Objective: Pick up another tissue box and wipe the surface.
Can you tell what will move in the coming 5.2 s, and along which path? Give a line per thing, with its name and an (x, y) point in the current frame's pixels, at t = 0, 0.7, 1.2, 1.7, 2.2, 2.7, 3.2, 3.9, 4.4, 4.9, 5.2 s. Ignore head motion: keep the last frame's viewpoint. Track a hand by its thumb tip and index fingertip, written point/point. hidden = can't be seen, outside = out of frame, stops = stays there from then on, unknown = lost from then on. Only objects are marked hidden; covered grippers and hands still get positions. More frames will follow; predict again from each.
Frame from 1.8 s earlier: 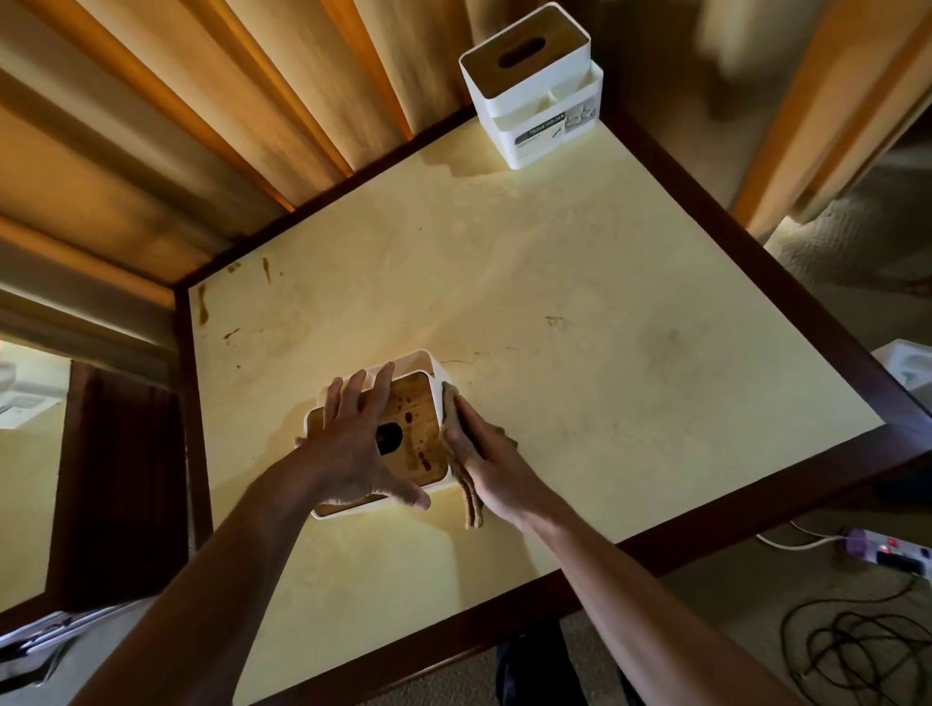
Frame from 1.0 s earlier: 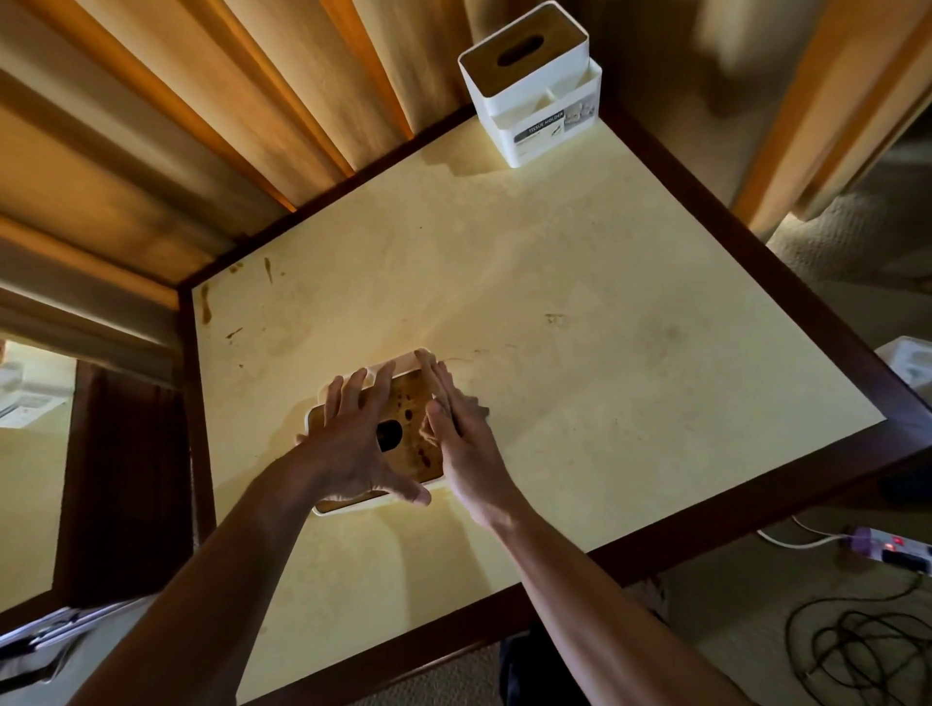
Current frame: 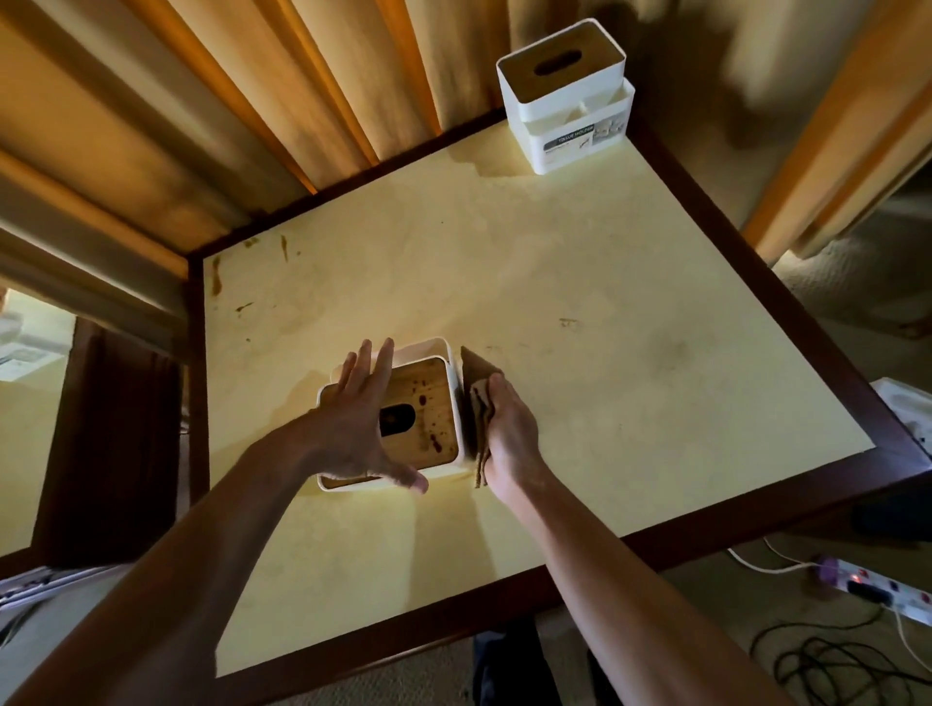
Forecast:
brown rag: (478, 412) (512, 392) (507, 400) (512, 406) (493, 408) (458, 439) (453, 399) (470, 449) (457, 405) (453, 423) (466, 455)
left hand: (427, 489)/(391, 340) (395, 485)/(369, 359) (377, 478)/(377, 349) (435, 430)/(357, 405) (441, 395)/(350, 423) (419, 493)/(383, 338) (429, 490)/(384, 339) stops
right hand: (492, 380)/(466, 375) (523, 353)/(497, 356) (522, 358)/(495, 362) (528, 366)/(502, 368) (504, 373)/(476, 373) (459, 390)/(427, 388) (418, 350)/(417, 345) (431, 416)/(451, 389) (411, 361)/(432, 344) (425, 405)/(439, 362) (440, 407)/(443, 402)

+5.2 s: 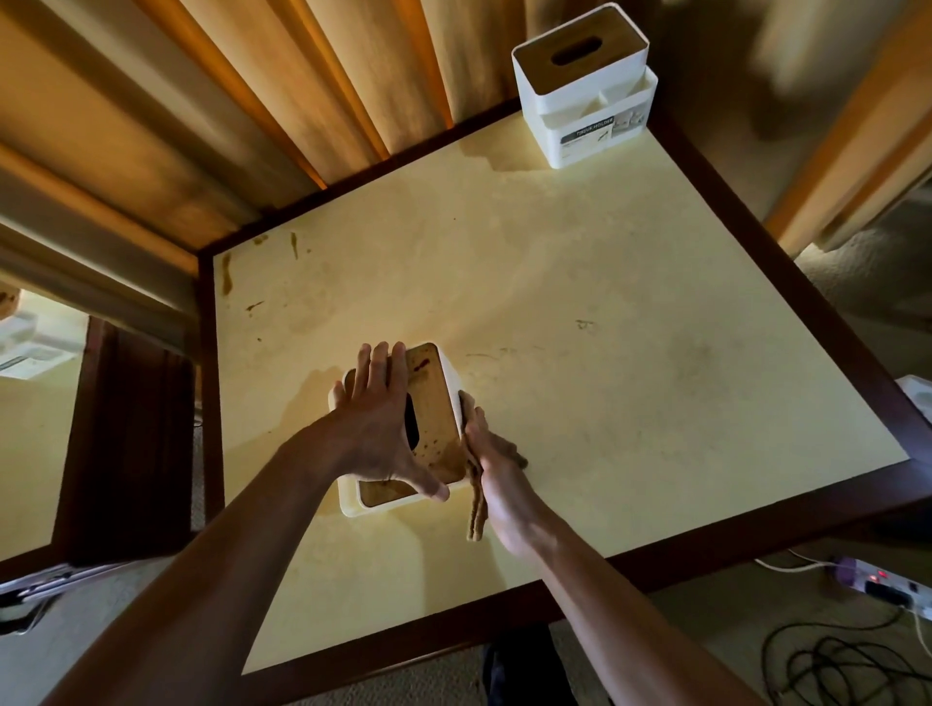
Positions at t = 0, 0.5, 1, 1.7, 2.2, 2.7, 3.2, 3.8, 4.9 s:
white tissue box with wooden lid: (405, 429) (406, 428) (402, 429) (392, 431) stops
brown rag: (482, 463) (472, 402) (465, 423) (471, 427) (420, 376) (438, 410) (445, 424) (436, 417) (446, 426)
left hand: (452, 500)/(399, 344) (451, 501)/(401, 345) (449, 500)/(401, 344) (430, 501)/(386, 335) (399, 519)/(368, 356) stops
right hand: (456, 416)/(457, 406) (423, 353)/(436, 338) (445, 414)/(455, 372) (471, 394)/(449, 385) (396, 398)/(415, 379) (433, 448)/(419, 396) (434, 467)/(428, 409) (435, 458)/(419, 402) (440, 475)/(430, 422)

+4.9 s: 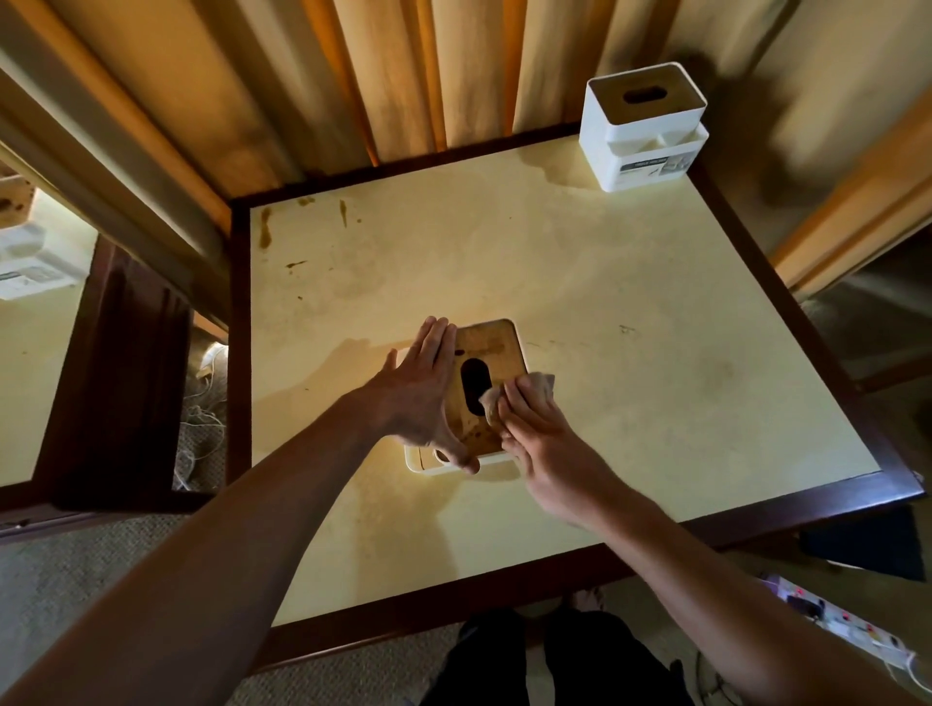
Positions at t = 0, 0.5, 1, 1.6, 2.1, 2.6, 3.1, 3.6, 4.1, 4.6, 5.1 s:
brown rag: (518, 397) (564, 384) (561, 367) (500, 345) (513, 397) (498, 342) (513, 400) (500, 349) (543, 380) (550, 350) (515, 329)
left hand: (477, 474)/(450, 323) (492, 456)/(412, 327) (531, 383)/(380, 392) (442, 449)/(421, 322) (439, 445)/(424, 324) (438, 446)/(423, 323) (438, 448)/(423, 323) (440, 447)/(424, 324) (460, 437)/(392, 350) (510, 404)/(407, 411) (484, 411)/(402, 320)
right hand: (508, 442)/(502, 393) (585, 346)/(555, 347) (586, 329)/(559, 344) (499, 372)/(487, 354) (503, 433)/(494, 381) (494, 370)/(488, 325) (505, 437)/(504, 381) (503, 390)/(488, 348) (555, 343)/(529, 358) (570, 307)/(545, 322) (529, 298)/(499, 303)

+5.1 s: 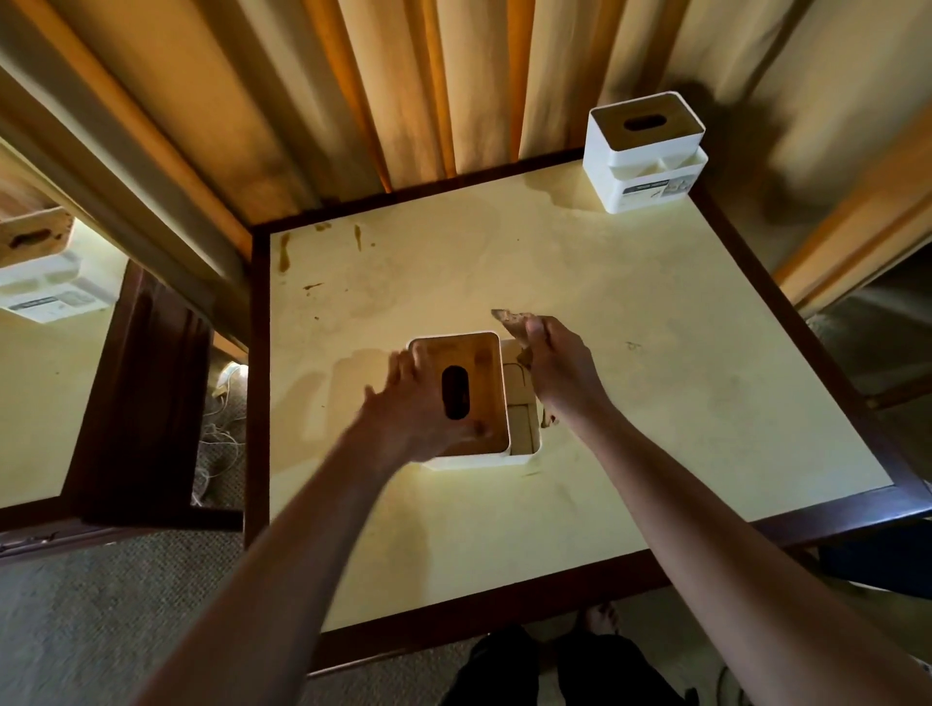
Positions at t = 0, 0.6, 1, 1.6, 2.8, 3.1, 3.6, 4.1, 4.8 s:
white tissue box with wooden lid: (469, 399) (474, 396) (472, 396) (472, 396) (472, 395) (473, 394) (487, 394) (474, 397) (511, 381)
brown rag: (524, 346) (492, 340) (508, 363) (515, 409) (520, 414) (523, 400) (632, 388) (599, 411) (597, 395)
left hand: (495, 426)/(416, 339) (457, 474)/(431, 330) (458, 476)/(430, 332) (459, 476)/(429, 333) (459, 475)/(431, 334) (458, 475)/(436, 334) (544, 426)/(506, 345) (552, 435)/(525, 434) (537, 408)/(524, 433)
right hand: (537, 316)/(508, 322) (502, 325)/(473, 331) (485, 391)/(468, 357) (490, 449)/(485, 395) (509, 488)/(495, 424) (513, 416)/(504, 393) (660, 355)/(630, 358) (618, 396)/(595, 393) (618, 380)/(593, 377)

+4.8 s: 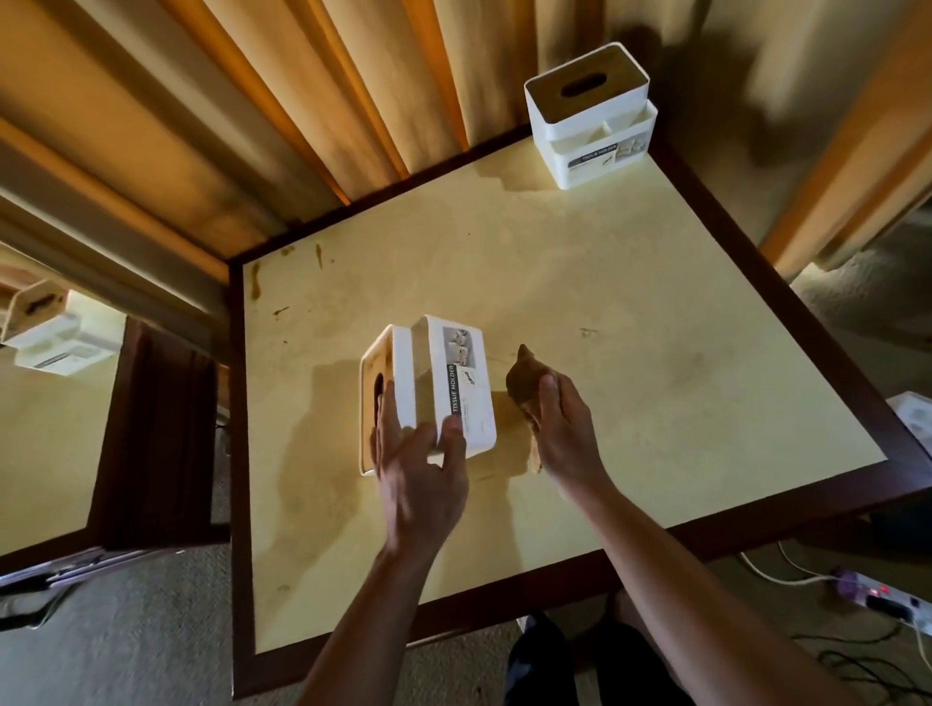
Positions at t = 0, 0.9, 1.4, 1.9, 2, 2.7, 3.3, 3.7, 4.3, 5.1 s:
white tissue box with wooden lid: (427, 395) (377, 412) (371, 413) stops
brown rag: (527, 396) (444, 428) (423, 435) (423, 421) (423, 421) (424, 440) (423, 420) (407, 384) (422, 429) (399, 370)
left hand: (451, 420)/(449, 443) (337, 415)/(341, 403) (368, 349)/(370, 326) (370, 352)/(374, 334) (370, 352)/(374, 334) (372, 352)/(373, 334) (370, 348)/(371, 319) stops
right hand: (546, 378)/(523, 377) (463, 399)/(429, 401) (433, 434)/(409, 415) (414, 446)/(394, 407) (409, 445)/(400, 435) (425, 425)/(419, 435) (409, 371)/(396, 377) (397, 353)/(391, 323) (405, 395)/(410, 378) (390, 374)/(388, 336)

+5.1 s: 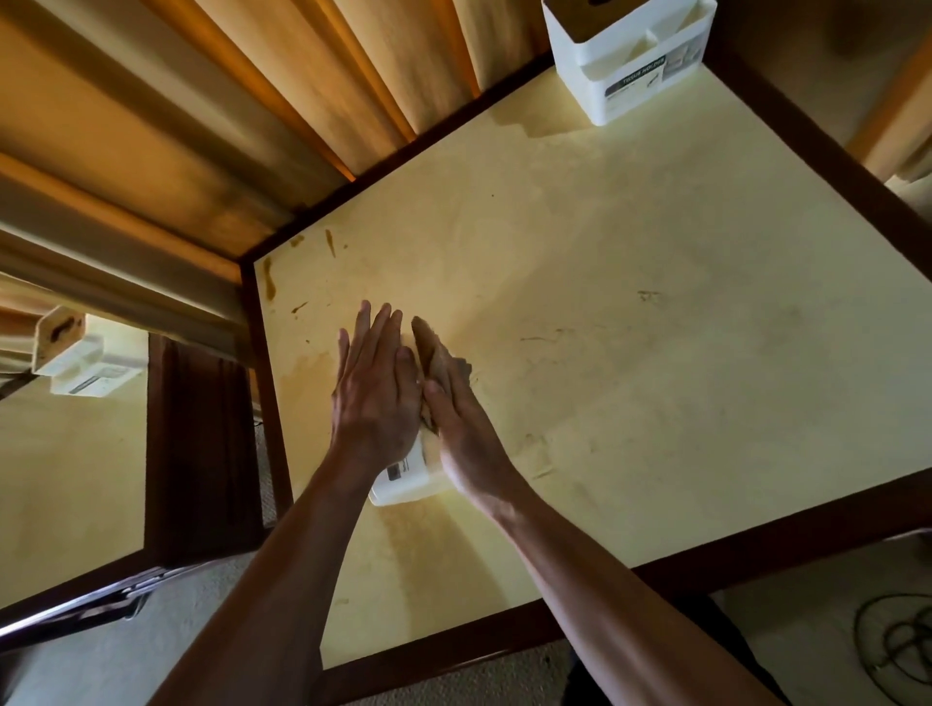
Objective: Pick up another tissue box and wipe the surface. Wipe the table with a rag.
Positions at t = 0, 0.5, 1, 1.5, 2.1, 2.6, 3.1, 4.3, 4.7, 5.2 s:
white tissue box with wooden lid: (408, 422) (412, 419) (416, 424) (415, 424) (417, 422) (423, 422) (433, 411) (433, 411) (433, 411) hidden
brown rag: (435, 370) (459, 418) (457, 385) (461, 416) (487, 441) (489, 424) (526, 387) (273, 302) (232, 269) (270, 291)
left hand: (402, 344)/(395, 308) (400, 347)/(389, 308) (396, 348)/(383, 311) (389, 344)/(377, 312) (388, 341)/(374, 308) (400, 345)/(380, 300) (490, 354)/(488, 343) (232, 299)/(242, 293) (190, 275)/(202, 268) (255, 332)/(254, 325)
right hand: (426, 376)/(417, 331) (439, 408)/(447, 368) (418, 348)/(423, 324) (450, 424)/(438, 404) (474, 431)/(468, 412) (494, 422)/(464, 411) (512, 369)/(490, 379) (275, 271)/(288, 273) (236, 239)/(248, 242) (297, 294)/(296, 293)

